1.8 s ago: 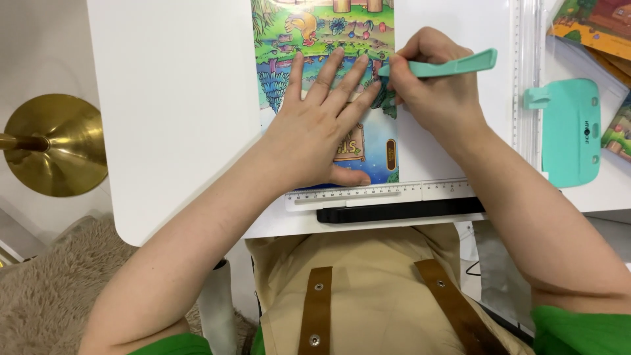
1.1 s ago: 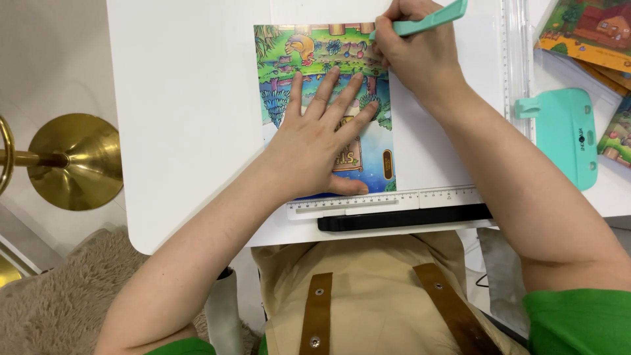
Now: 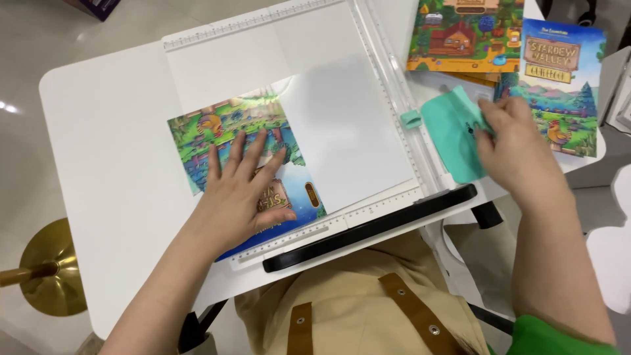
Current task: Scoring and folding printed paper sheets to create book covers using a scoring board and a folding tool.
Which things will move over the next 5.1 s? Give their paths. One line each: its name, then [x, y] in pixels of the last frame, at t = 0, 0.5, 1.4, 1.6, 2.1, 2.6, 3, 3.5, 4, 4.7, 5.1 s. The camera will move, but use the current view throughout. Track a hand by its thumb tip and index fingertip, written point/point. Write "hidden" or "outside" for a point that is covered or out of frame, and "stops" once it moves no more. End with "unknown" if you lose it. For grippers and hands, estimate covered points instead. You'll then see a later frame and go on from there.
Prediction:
Stardew Valley printed cover sheet: [301, 156] [297, 151] [269, 28] [338, 177] [319, 126] [344, 118] [338, 131] [362, 218] [347, 252] [349, 263] [345, 271]
flat teal folding tool: [457, 133] [446, 125] [515, 202] stops
left hand: [295, 215]/[283, 150] [271, 144]/[255, 98] [134, 66]/[84, 32] [245, 177]/[239, 186] [253, 178]/[183, 114] [257, 186]/[189, 108] [261, 171]/[255, 140] [246, 208]/[275, 186] [337, 204]/[329, 183] [330, 207]/[332, 205] [337, 214]/[329, 219]
right hand: [479, 133]/[483, 101] [452, 141]/[449, 114] [420, 133]/[402, 119] [452, 88]/[376, 104] [395, 132]/[401, 124] [402, 135]/[406, 123] [393, 129]/[388, 114] [396, 164]/[377, 158] [389, 177]/[365, 187] [345, 191]/[349, 191] [363, 204]/[376, 209]

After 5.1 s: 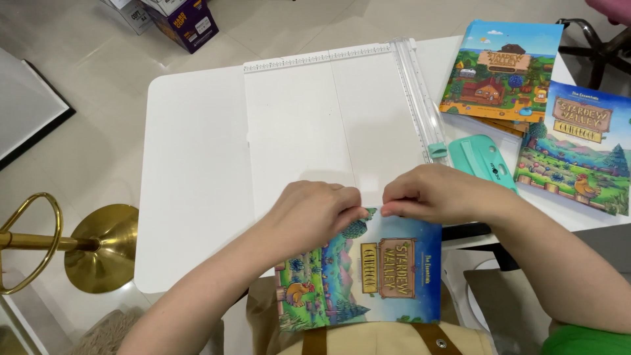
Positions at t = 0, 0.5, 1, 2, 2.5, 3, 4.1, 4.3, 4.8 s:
Stardew Valley printed cover sheet: [359, 264] [357, 257] [351, 232] [337, 223] [326, 204] [321, 207] [327, 191] [321, 190] [321, 191]
flat teal folding tool: [482, 164] [482, 164] [482, 164] [485, 168] [430, 134] [310, 154] [355, 128] [359, 129] [368, 124]
left hand: [359, 209]/[352, 215] [360, 213]/[328, 216] [332, 185]/[305, 185] [344, 250]/[354, 190] [335, 231]/[318, 167] [336, 227]/[312, 176] [330, 215]/[302, 178] [319, 212]/[295, 183] [320, 214]/[299, 186]
right hand: [384, 208]/[395, 217] [393, 209]/[390, 225] [411, 157]/[393, 148] [469, 163]/[511, 133] [448, 127]/[455, 78] [327, 162]/[320, 146] [365, 131]/[366, 112] [369, 130]/[369, 111] [380, 123]/[380, 102]

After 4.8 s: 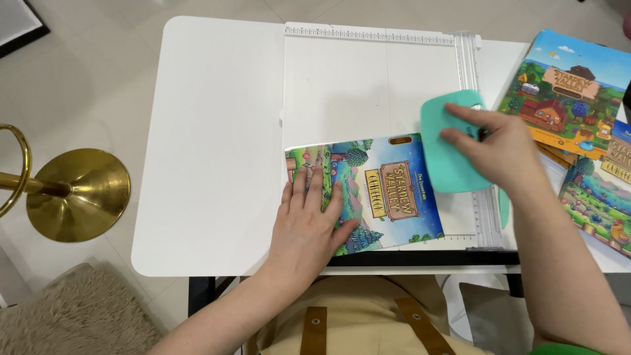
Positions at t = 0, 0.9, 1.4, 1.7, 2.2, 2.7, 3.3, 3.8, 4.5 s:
Stardew Valley printed cover sheet: [363, 195] [361, 202] [361, 201] [361, 203] [369, 207] [379, 182] [358, 152] [371, 171] [382, 179]
flat teal folding tool: [457, 141] [330, 158] [324, 161] [302, 166] [368, 164] [496, 144] [586, 194] stops
left hand: [356, 221]/[337, 185] [352, 223]/[330, 185] [349, 224]/[306, 187] [351, 225]/[313, 191] [355, 233]/[308, 173] [286, 196]/[299, 143] [285, 145]/[290, 145] [296, 157]/[296, 138] [302, 171]/[299, 137]
right hand: [444, 132]/[446, 107] [338, 146]/[337, 122] [327, 147]/[322, 124] [313, 149]/[308, 127] [344, 125]/[336, 90] [452, 112]/[457, 84] [425, 159]/[420, 147] [434, 160]/[431, 147] [438, 166]/[441, 146]

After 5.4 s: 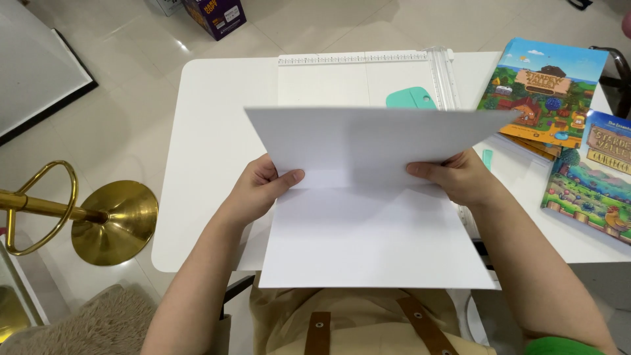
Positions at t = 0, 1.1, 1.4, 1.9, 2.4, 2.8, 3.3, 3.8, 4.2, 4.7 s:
Stardew Valley printed cover sheet: [367, 192] [365, 240] [368, 246] [359, 248] [343, 221] [337, 192] stops
flat teal folding tool: [411, 101] [411, 101] [411, 101] [411, 101] [411, 101] [411, 101] [397, 108] [330, 118] [374, 118] [410, 118]
left hand: [302, 174]/[307, 158] [365, 221]/[334, 205] [362, 228]/[340, 217] [350, 200]/[317, 210] [315, 167]/[293, 188] [353, 202]/[342, 157] [352, 198]/[341, 155] [350, 200]/[330, 158] stops
right hand: [412, 166]/[407, 147] [440, 179]/[402, 167] [383, 207]/[388, 217] [403, 195]/[398, 212] [392, 167]/[382, 172] [374, 145]/[376, 135] [403, 127]/[436, 92] [346, 140]/[340, 120] [384, 136]/[381, 116] [413, 125]/[420, 94]

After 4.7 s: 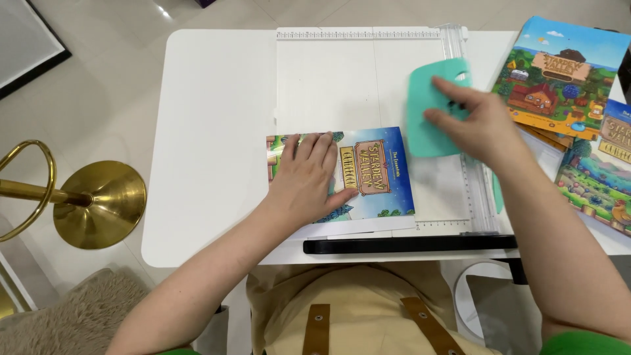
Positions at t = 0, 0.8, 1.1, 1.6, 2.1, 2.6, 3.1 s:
Stardew Valley printed cover sheet: [341, 181] [348, 180] [344, 181] [344, 187] [349, 190] [351, 179] [357, 156]
flat teal folding tool: [439, 108] [351, 120] [353, 122] [318, 128] [283, 130] [433, 96] [417, 82]
left hand: [357, 191]/[331, 144] [345, 193]/[335, 157] [331, 199]/[312, 160] [332, 205]/[303, 159] [331, 207]/[297, 140] [285, 249]/[282, 133] [291, 136]/[294, 138]
right hand: [427, 113]/[436, 78] [344, 133]/[344, 101] [347, 134]/[346, 102] [313, 139]/[313, 109] [281, 145]/[277, 114] [425, 102]/[446, 49] [426, 124]/[410, 107]

